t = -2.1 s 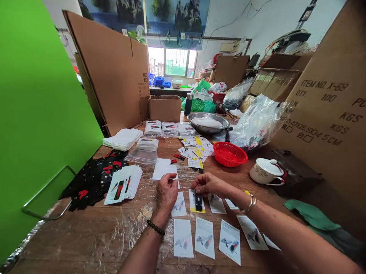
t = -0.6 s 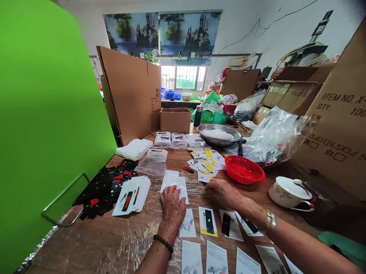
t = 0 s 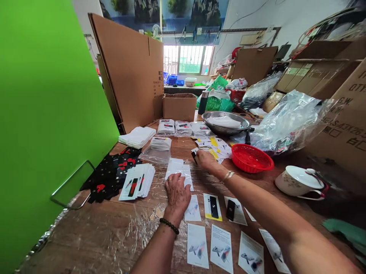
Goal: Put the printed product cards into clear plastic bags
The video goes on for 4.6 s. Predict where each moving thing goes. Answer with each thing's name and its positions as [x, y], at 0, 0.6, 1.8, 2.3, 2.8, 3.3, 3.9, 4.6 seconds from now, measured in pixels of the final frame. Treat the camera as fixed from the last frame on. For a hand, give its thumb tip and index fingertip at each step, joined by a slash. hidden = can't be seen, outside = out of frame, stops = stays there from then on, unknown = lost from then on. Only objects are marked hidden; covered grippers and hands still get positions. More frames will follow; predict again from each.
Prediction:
black flat strip: [194, 157] [192, 206] stops
black flat strip: hidden hidden [201, 166] [212, 208] [195, 238] stops
black flat strip: hidden hidden hidden hidden hidden [204, 162] [202, 160] [222, 240]
right hand: [196, 160]/[195, 162] [206, 183]/[204, 183] [208, 167]/[207, 171] [220, 209]/[218, 213] [204, 265]/[196, 266] [204, 164]/[206, 164] [203, 162]/[204, 163] [224, 236]/[222, 226]

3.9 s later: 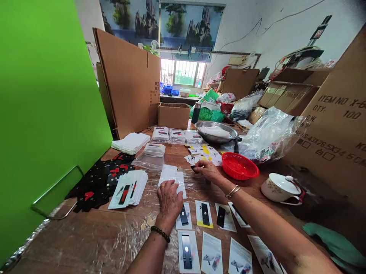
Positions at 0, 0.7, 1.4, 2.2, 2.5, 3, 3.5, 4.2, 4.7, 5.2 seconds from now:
black flat strip: [195, 168] [214, 249] [213, 245] stops
black flat strip: [210, 179] [210, 179] [210, 179] [207, 175] [231, 215] [244, 260] [239, 264] hidden hidden hidden
left hand: [179, 192]/[180, 186] [182, 191]/[182, 185] [181, 190]/[181, 185] [179, 190]/[180, 185] [181, 189]/[182, 185] [181, 189]/[182, 184] [179, 190]/[180, 185] [177, 191]/[178, 185] [177, 191]/[179, 185] [172, 188]/[170, 180]
right hand: [196, 170]/[196, 171] [215, 245]/[213, 234] [220, 262]/[215, 272] [209, 180]/[208, 176] [231, 213]/[226, 209] [246, 253]/[246, 254] [233, 234]/[235, 242] [199, 165]/[198, 161] [206, 156]/[203, 153] [189, 172]/[186, 162]

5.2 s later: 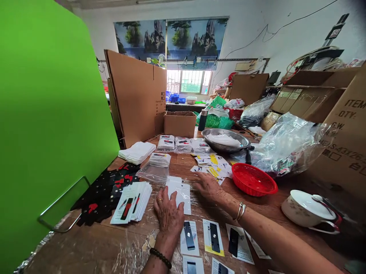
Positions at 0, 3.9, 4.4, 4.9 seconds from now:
left hand: [178, 203]/[176, 193] [216, 187]/[221, 185] [184, 259]/[193, 253] outside/[177, 272]

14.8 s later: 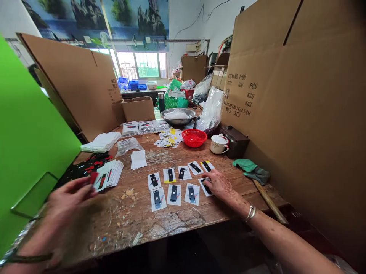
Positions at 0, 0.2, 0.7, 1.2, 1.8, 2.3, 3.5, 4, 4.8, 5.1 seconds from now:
black flat strip: hidden [154, 192] [191, 210] [227, 184] [220, 181] [220, 181] stops
handful of small red pieces: hidden hidden hidden hidden hidden hidden hidden hidden [154, 179] [152, 198]
right hand: [206, 181]/[202, 178] [191, 187]/[188, 182] [194, 202]/[189, 199] [224, 179]/[229, 179] [219, 176]/[218, 175] [217, 173]/[215, 175] [189, 142]/[192, 139] unknown

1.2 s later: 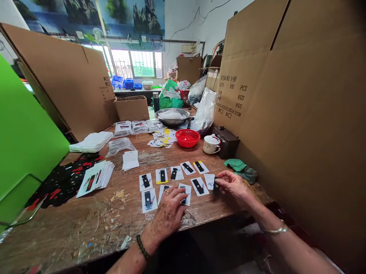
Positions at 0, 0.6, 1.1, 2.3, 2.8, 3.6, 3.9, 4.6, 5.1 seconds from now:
handful of small red pieces: hidden hidden hidden hidden hidden [143, 181] [141, 200] [141, 198] [130, 204]
left hand: [183, 208]/[191, 200] [187, 202]/[191, 193] [186, 207]/[189, 193] [136, 181]/[138, 179] [137, 181]/[140, 179] [137, 171]/[147, 170] [136, 190]/[141, 187] [146, 195]/[145, 195] [137, 200]/[136, 198]
right hand: [213, 180]/[218, 180] [209, 177]/[209, 176] [208, 174]/[206, 175] [182, 143]/[185, 140] unknown

